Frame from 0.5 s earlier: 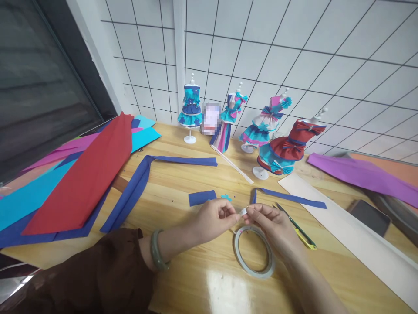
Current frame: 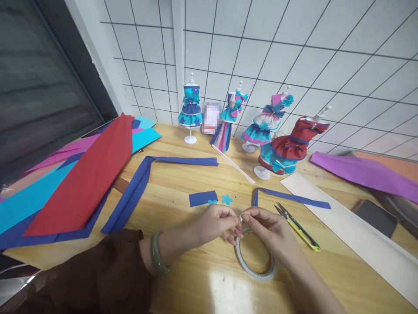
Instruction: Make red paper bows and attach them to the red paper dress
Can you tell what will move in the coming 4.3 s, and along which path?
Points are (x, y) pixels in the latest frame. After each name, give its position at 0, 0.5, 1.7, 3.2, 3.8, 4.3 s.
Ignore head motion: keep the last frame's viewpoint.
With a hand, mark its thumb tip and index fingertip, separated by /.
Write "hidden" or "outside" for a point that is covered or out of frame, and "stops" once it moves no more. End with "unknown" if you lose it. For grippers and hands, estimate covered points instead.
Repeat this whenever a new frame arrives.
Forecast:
yellow and black thread snips: (298, 228) (298, 228) hidden (259, 232) stops
small white piece of tape: (240, 219) (241, 218) (244, 210) (238, 207) stops
left hand: (245, 221)/(242, 229) (247, 221)/(243, 228) (244, 215)/(245, 224) (241, 211)/(240, 218) (242, 215)/(240, 221) (240, 215)/(239, 221)
right hand: (245, 217)/(243, 224) (246, 214)/(244, 220) (262, 208)/(260, 203) (254, 219)/(249, 238) (249, 215)/(242, 233) (248, 215)/(248, 235)

